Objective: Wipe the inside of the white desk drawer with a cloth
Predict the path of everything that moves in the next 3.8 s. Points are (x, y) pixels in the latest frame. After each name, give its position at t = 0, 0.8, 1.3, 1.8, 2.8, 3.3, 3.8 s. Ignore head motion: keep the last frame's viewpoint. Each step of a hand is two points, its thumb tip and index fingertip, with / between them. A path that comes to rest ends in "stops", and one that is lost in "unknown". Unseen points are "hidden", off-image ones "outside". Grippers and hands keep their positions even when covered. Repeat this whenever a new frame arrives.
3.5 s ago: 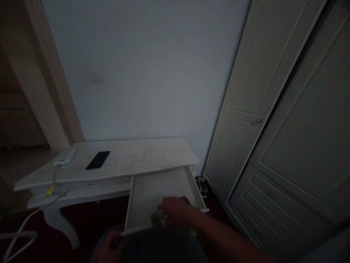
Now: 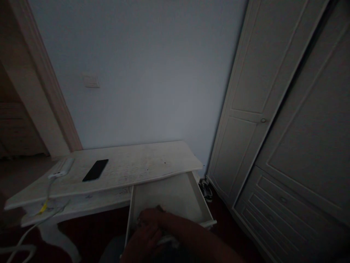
patterned grey cleaning cloth: (148, 218) (177, 191) (148, 200) (168, 224) (182, 203) (183, 190) hidden
right hand: (142, 224)/(144, 223) (173, 185)/(174, 179) (136, 214)/(136, 195) (170, 238)/(162, 215) (176, 232)/(183, 234) (176, 235)/(184, 237) (181, 230)/(186, 237)

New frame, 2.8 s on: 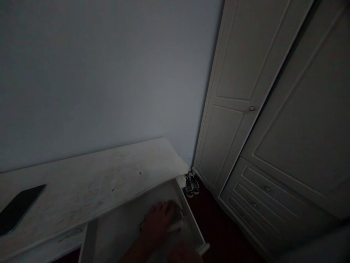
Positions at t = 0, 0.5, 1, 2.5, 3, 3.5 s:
patterned grey cleaning cloth: (167, 218) (167, 201) hidden (134, 211) (169, 207) (131, 253)
left hand: (165, 226)/(173, 206) (170, 209)/(176, 197) unknown
right hand: (160, 262)/(169, 260) outside/(170, 261) (165, 260)/outside (166, 259)/(173, 262) (164, 260)/(173, 262) (165, 260)/outside

